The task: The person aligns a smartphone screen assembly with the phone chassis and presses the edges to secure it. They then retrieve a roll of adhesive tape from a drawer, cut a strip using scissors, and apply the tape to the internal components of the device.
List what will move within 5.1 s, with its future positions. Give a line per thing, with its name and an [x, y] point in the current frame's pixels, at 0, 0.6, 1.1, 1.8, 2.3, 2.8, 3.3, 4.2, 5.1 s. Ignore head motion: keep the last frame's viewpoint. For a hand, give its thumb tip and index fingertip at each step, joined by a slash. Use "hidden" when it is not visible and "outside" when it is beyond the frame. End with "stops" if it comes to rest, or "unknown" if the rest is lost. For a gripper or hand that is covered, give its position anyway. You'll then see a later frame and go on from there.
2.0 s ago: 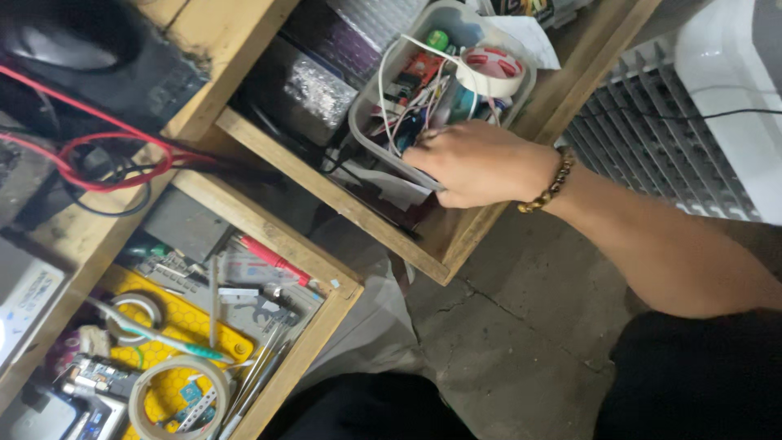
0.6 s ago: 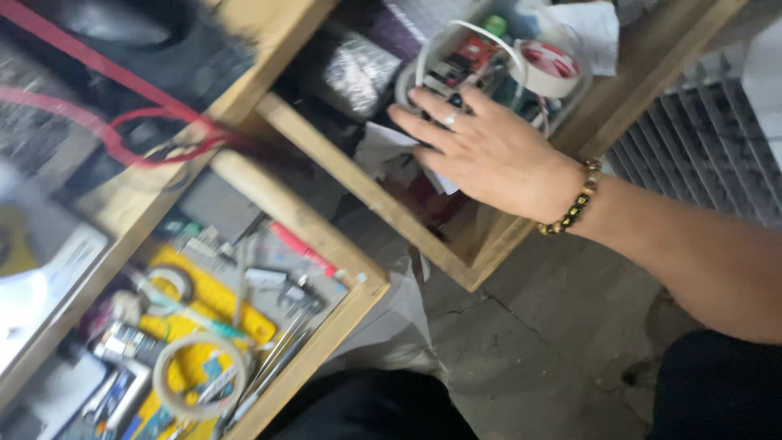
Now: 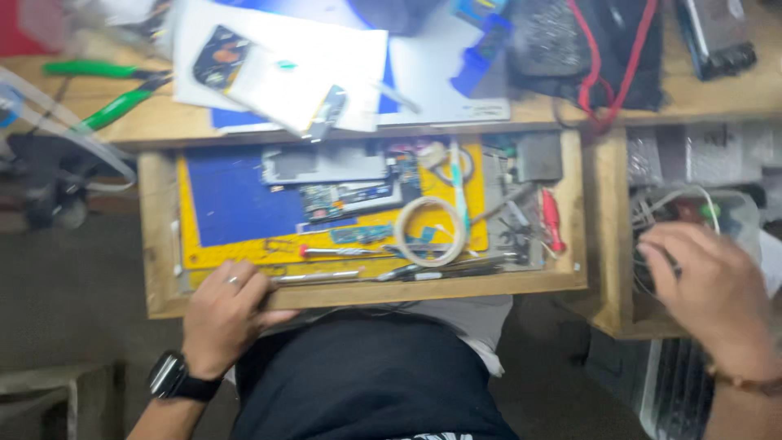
wooden drawer with yellow mat: [367, 214] [317, 204] [310, 198] [295, 211] [295, 206] [307, 216] [315, 198] [296, 187] [305, 200]
grey phone back cover: [325, 163] [325, 163] [325, 163] [241, 204] [182, 193] [154, 199] stops
white adhesive tape roll: [430, 231] [430, 231] [430, 231] [430, 231] [430, 231] [391, 246] [382, 212] stops
left hand: [293, 315]/[265, 291] [266, 340]/[230, 326] [260, 347]/[240, 333] [269, 352]/[244, 344] [271, 351]/[247, 341] [265, 358]/[252, 339] [261, 347]/[247, 331] [255, 307]/[238, 290] [271, 286]/[246, 310]
right hand: [638, 258]/[641, 243] [458, 284]/[455, 264] [459, 278]/[455, 257] [297, 222]/[265, 171] [251, 205]/[214, 157] [367, 266]/[355, 246] [451, 279]/[443, 260] [420, 248]/[421, 222] [408, 234]/[403, 231]

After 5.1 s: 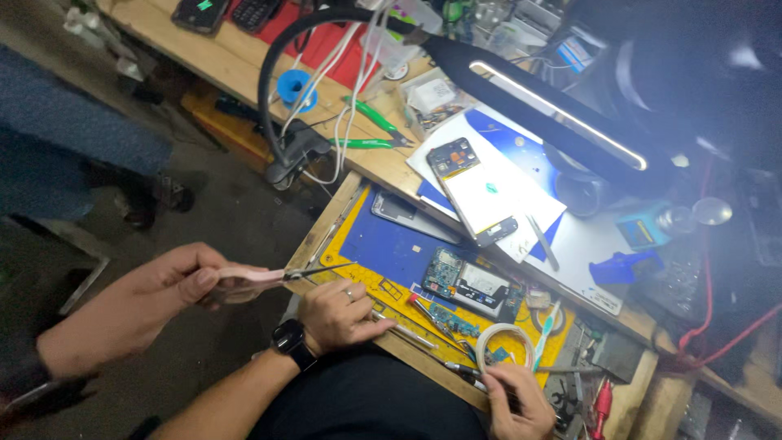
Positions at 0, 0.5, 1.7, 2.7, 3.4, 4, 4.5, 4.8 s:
wooden drawer with yellow mat: [470, 299] [453, 301] stops
white adhesive tape roll: [505, 351] [505, 351] [485, 354] [423, 277] [431, 271] [424, 266] [426, 273] [416, 287]
pink-handled scissors: [275, 276] [272, 277] [534, 401] [467, 284] [448, 286] [442, 276] [449, 278] [450, 277]
left hand: [390, 322]/[360, 319] [206, 265]/[231, 283] [469, 354]/[450, 331] [393, 287]/[402, 265] [410, 283]/[423, 270] [404, 276]/[411, 262] [405, 276]/[403, 264] [399, 275]/[404, 258]
right hand: [489, 379]/[488, 374] [282, 277]/[261, 265] [544, 403]/[522, 363] [449, 296]/[459, 272] [445, 289]/[455, 269] [447, 278]/[453, 256] [441, 283]/[449, 260] [440, 286]/[447, 266]

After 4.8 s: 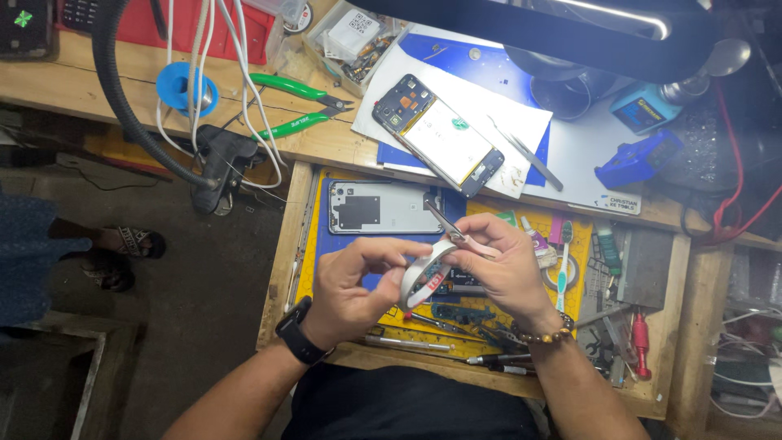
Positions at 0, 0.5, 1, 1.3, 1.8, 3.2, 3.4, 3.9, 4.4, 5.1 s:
white adhesive tape roll: [426, 275] [400, 267] [393, 279] [392, 267] [398, 262] [406, 269] [407, 273] [409, 268] [388, 278] [352, 285]
pink-handled scissors: [457, 236] [462, 237] [475, 326] [467, 328] [474, 315] [461, 272] [460, 276] [460, 274] [541, 311] [532, 305]
left hand: [404, 271]/[402, 253] [395, 274]/[406, 235] [399, 277]/[407, 243] [388, 264]/[399, 243] [400, 263]/[404, 213] [420, 270]/[409, 185] [420, 275]/[408, 191] [418, 274]/[406, 186] [378, 294]/[352, 205] [388, 307]/[387, 254]
right hand: [451, 255]/[452, 231] [489, 246]/[461, 242] [475, 355]/[460, 317] [462, 371]/[461, 321] [484, 341]/[485, 301] [475, 297]/[466, 274] [474, 301]/[465, 279] [470, 309]/[469, 276] [542, 342]/[545, 306] [530, 329]/[541, 298]

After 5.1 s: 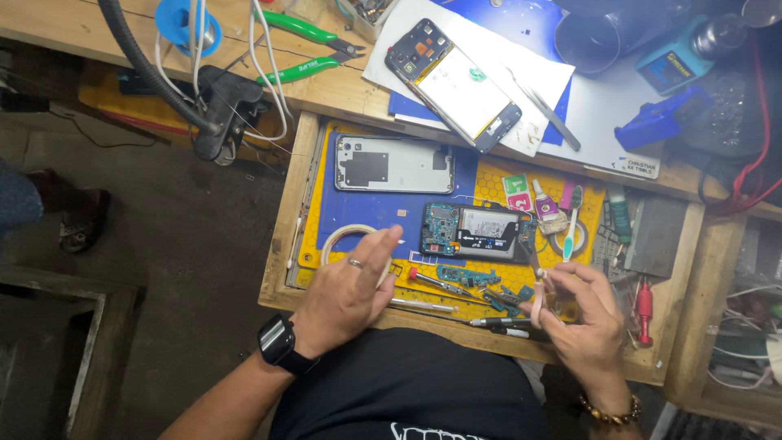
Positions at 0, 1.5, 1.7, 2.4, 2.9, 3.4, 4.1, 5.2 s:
white adhesive tape roll: [354, 252] [335, 265] stops
pink-handled scissors: [539, 279] [474, 196] [475, 190] [448, 264] [445, 263] [444, 265] [442, 267] [458, 276]
small white tape strip: hidden [428, 216] [426, 207] [433, 208] [432, 215] [432, 217] [431, 218] [417, 202]
left hand: [391, 276]/[392, 220] [423, 221]/[421, 197] [419, 211]/[423, 206] [427, 211]/[436, 206] [427, 216]/[433, 213] [428, 218]/[431, 216] [427, 218]/[430, 218] [435, 224]/[420, 199]
right hand: [534, 303]/[548, 272] [440, 225]/[451, 198] [441, 226]/[454, 192] [434, 311]/[441, 267] [432, 308]/[441, 267] [429, 309]/[438, 270] [427, 312]/[437, 278] [475, 333]/[433, 279]

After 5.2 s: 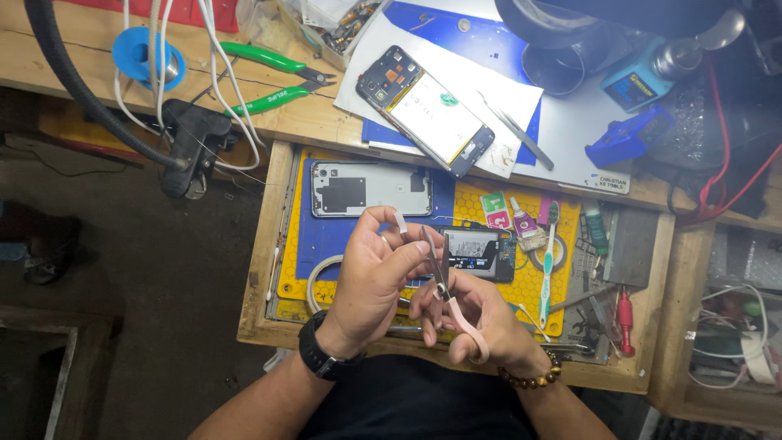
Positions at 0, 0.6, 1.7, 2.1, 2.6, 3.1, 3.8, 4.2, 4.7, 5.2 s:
pink-handled scissors: [446, 296] [548, 302] [588, 277] stops
small white tape strip: [401, 222] [363, 214] [445, 262] [491, 272] [502, 273] [487, 269] [497, 257] hidden hidden hidden
small white tape strip: [429, 237] [414, 226] [434, 256] [441, 266] hidden hidden hidden hidden [455, 186] [446, 185]
left hand: [420, 244]/[405, 219] [382, 237]/[369, 210] [434, 287]/[444, 263] [436, 278]/[444, 249] [425, 265]/[423, 237] [425, 276]/[423, 208] [428, 274]/[426, 214] [446, 262]/[432, 204] [414, 179]/[434, 161] [402, 181]/[423, 157]
right hand: [465, 355]/[422, 298] [527, 328]/[548, 295] [456, 269]/[452, 256] [499, 272]/[501, 254] [513, 276]/[513, 266] [490, 281]/[504, 254] [491, 262]/[508, 244] [497, 246]/[511, 231] [452, 199]/[455, 182] [448, 193]/[455, 185]

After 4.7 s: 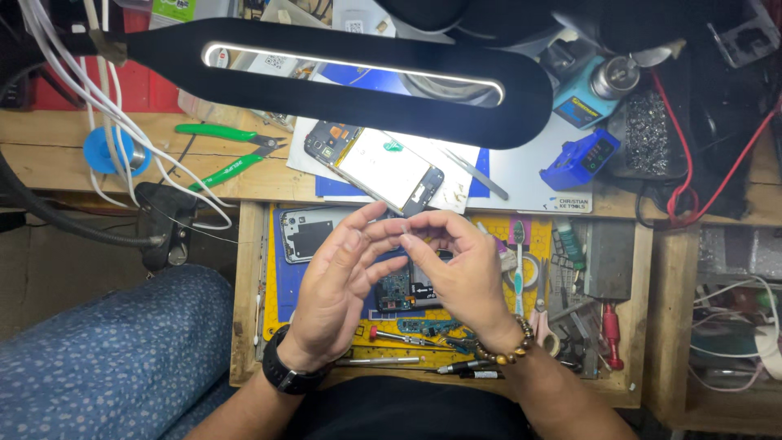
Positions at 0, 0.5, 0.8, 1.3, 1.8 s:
small white tape strip: [404, 229] [391, 232] [391, 232] [390, 235] hidden
left hand: [353, 233]/[383, 205] [341, 237]/[370, 204] [331, 234]/[363, 201] [331, 233]/[351, 197] [316, 210]/[312, 191]
right hand: [406, 241]/[409, 222] [395, 239]/[399, 231] [394, 240]/[398, 219] [396, 243]/[394, 238] [391, 229]/[421, 168]

